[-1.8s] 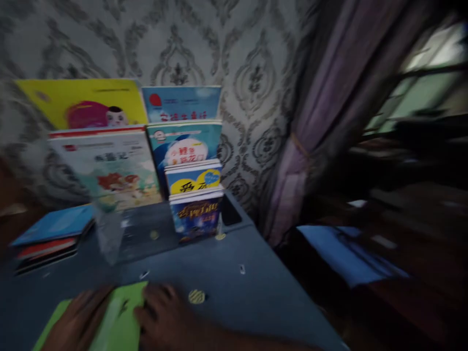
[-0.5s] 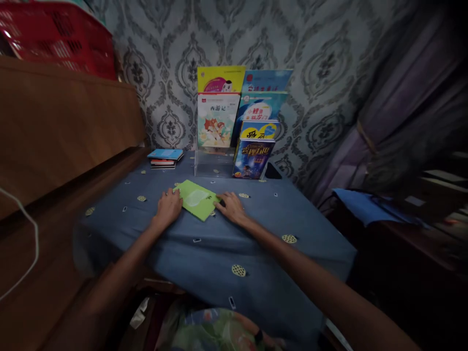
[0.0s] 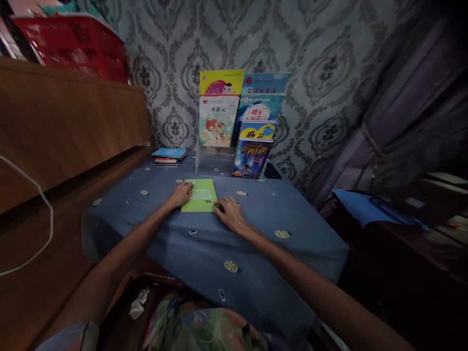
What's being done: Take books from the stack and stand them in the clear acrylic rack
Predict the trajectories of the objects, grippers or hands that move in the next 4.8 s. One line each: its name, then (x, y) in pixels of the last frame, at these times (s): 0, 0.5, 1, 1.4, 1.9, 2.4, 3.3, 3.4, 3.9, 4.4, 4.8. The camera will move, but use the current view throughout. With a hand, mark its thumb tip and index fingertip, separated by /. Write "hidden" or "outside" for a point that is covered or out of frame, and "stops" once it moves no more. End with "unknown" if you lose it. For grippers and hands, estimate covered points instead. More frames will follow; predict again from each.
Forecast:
green paperback with a guitar-playing boy on the cover: (199, 195) (201, 193) (203, 193) (203, 195) (202, 198) (200, 192) (202, 186) (203, 186) (202, 186) (200, 192) (198, 194)
left hand: (190, 190)/(194, 187) (200, 183)/(198, 185) (214, 185)/(218, 182) (209, 183)/(213, 181) (202, 180)/(206, 179) (214, 184)/(210, 184) (219, 189)/(216, 192) (218, 189)/(216, 193) (219, 192)/(219, 191) (206, 179)/(208, 178) (204, 178)/(206, 178)
right hand: (215, 207)/(213, 206) (214, 209)/(213, 205) (214, 210)/(213, 205) (215, 192)/(212, 187) (219, 185)/(215, 182) (226, 179)/(220, 180) (229, 178)/(223, 178) (230, 177)/(224, 177) (225, 182)/(218, 181) (224, 184)/(217, 183) (216, 196)/(210, 190)

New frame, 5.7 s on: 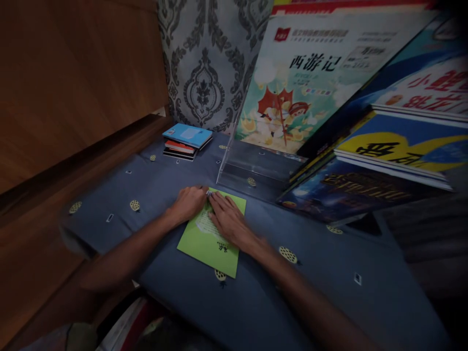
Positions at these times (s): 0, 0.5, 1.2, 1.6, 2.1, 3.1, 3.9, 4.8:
left hand: (205, 194)/(207, 193) (207, 194)/(206, 195) (207, 195)/(206, 196) (225, 204)/(229, 203) (224, 204)/(234, 205) (219, 225)/(233, 228) (216, 274)/(241, 275) (187, 290)/(197, 246)
right hand: (210, 213)/(205, 197) (236, 221)/(234, 203) (236, 285)/(222, 260) (237, 283)/(223, 261) (237, 283)/(223, 261) (236, 285)/(221, 263) (247, 280)/(232, 259) (227, 309)/(221, 271)

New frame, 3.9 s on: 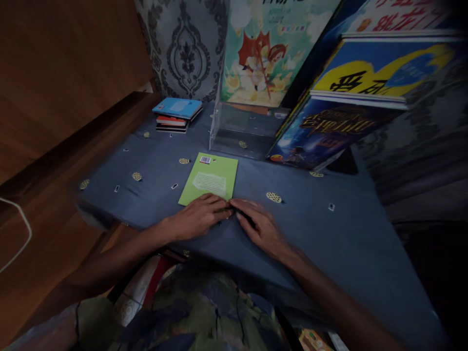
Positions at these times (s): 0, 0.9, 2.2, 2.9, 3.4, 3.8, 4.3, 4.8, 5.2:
green paperback with a guitar-playing boy on the cover: (209, 183) (212, 184) (215, 242) (231, 183) (222, 196) (220, 196) (217, 197) (210, 193) (211, 189)
left hand: (215, 217)/(235, 214) (192, 231)/(197, 198) (177, 258)/(206, 239) (212, 153)/(209, 158) (214, 173)/(219, 166) (211, 172)/(221, 165) (215, 168)/(225, 163) (238, 200)/(234, 185) (236, 199)/(233, 198)
right hand: (239, 215)/(226, 202) (225, 238)/(218, 212) (235, 232)/(230, 208) (246, 207)/(235, 204) (229, 193)/(219, 186) (229, 181)/(226, 168) (255, 183)/(245, 175) (261, 179)/(248, 174) (265, 177)/(252, 172)

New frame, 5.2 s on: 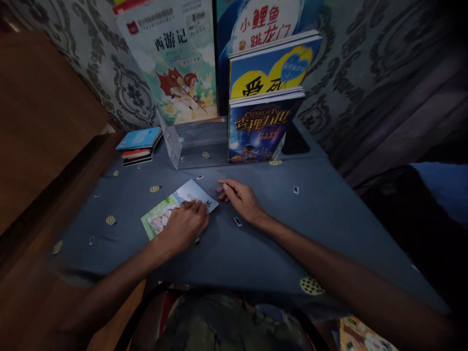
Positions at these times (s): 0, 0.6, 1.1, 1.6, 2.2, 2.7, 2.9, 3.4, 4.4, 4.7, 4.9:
left hand: (205, 214)/(203, 213) (206, 213)/(203, 215) (193, 191)/(196, 184) (190, 188)/(191, 184) (190, 190)/(190, 189) (177, 187)/(176, 189) (172, 186)/(170, 188) (171, 188)/(177, 184) (195, 236)/(210, 228) (189, 247)/(206, 238) (174, 219)/(186, 204)
right hand: (223, 185)/(213, 183) (223, 185)/(212, 183) (214, 198)/(207, 198) (197, 184)/(186, 178) (220, 217)/(210, 213) (211, 202)/(201, 195) (206, 188)/(197, 182) (207, 208)/(196, 201) (217, 208)/(204, 203) (209, 215)/(195, 209) (205, 221)/(195, 210)

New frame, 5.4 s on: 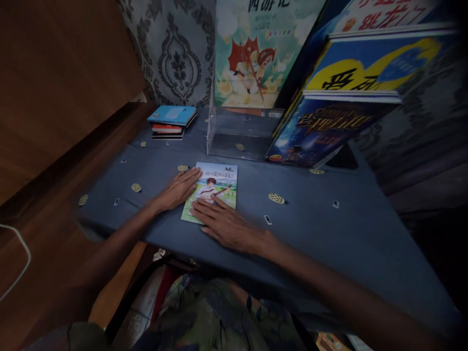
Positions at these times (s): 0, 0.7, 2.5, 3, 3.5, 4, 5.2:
green paperback with a guitar-playing boy on the cover: (211, 194) (211, 195) (212, 195) (207, 193) (205, 186) (209, 188) (201, 192)
left hand: (195, 185)/(203, 174) (195, 185)/(202, 173) (210, 185)/(207, 176) (226, 206)/(224, 187) (217, 201)/(214, 201) (216, 193)/(215, 197) (204, 169)/(209, 164)
right hand: (201, 228)/(188, 213) (214, 188)/(218, 172) (257, 225)/(237, 229) (245, 177)/(238, 161) (249, 180)/(239, 165) (250, 180)/(241, 164) (220, 197)/(220, 179)

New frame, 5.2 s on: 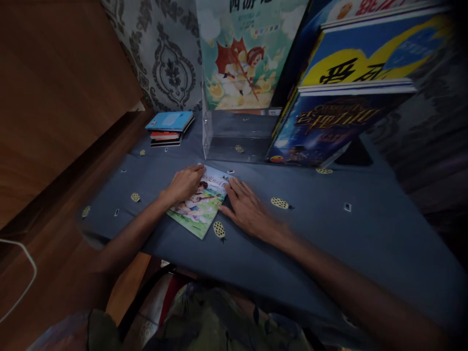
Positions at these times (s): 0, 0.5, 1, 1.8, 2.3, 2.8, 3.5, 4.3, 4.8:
green paperback with a guitar-playing boy on the cover: (199, 200) (201, 193) (201, 195) (202, 195) (203, 196) (211, 192) (230, 171) (232, 173) (231, 175)
left hand: (201, 176)/(206, 170) (186, 200)/(193, 184) (222, 247)/(232, 217) (201, 179)/(197, 165) (187, 179)/(184, 166) (195, 171)/(197, 172) (204, 161)/(211, 164) stops
right hand: (218, 205)/(218, 185) (213, 188)/(213, 171) (215, 184)/(214, 171) (217, 187)/(217, 171) (218, 202)/(218, 184) (230, 186)/(230, 172) (251, 175)/(243, 170) (253, 176)/(245, 171) (249, 177)/(245, 171)

